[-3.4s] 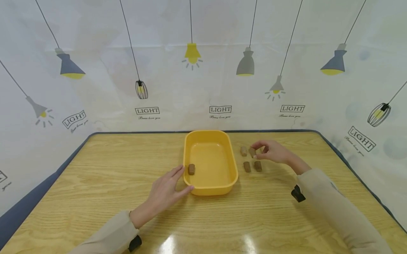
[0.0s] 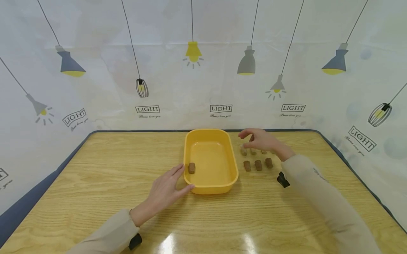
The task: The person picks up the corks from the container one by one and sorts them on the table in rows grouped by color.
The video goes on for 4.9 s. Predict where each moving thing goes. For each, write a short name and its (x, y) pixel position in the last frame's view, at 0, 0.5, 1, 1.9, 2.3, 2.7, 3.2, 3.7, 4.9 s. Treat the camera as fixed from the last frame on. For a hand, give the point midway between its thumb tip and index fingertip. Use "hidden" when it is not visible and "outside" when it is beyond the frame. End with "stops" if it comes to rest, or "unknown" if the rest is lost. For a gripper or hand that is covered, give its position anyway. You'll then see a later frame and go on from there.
dark brown cork: (192, 168) (192, 168) (192, 168) (192, 168) (192, 168) (192, 168) (192, 168) (194, 164) (221, 151)
right hand: (238, 141) (221, 139) (202, 136) (193, 148) (194, 158) (193, 164) (192, 167) (195, 163) (220, 151)

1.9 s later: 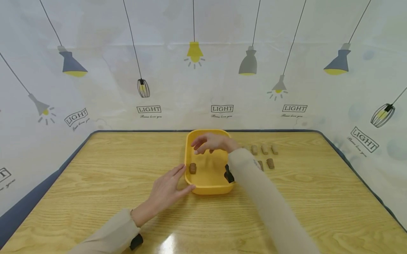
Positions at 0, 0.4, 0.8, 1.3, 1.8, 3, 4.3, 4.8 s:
dark brown cork: (193, 169) (193, 169) (193, 169) (193, 168) (195, 164) (222, 152) (272, 163) (282, 165)
right hand: (194, 148) (195, 158) (195, 164) (193, 167) (196, 163) (221, 151) (269, 161) (278, 163)

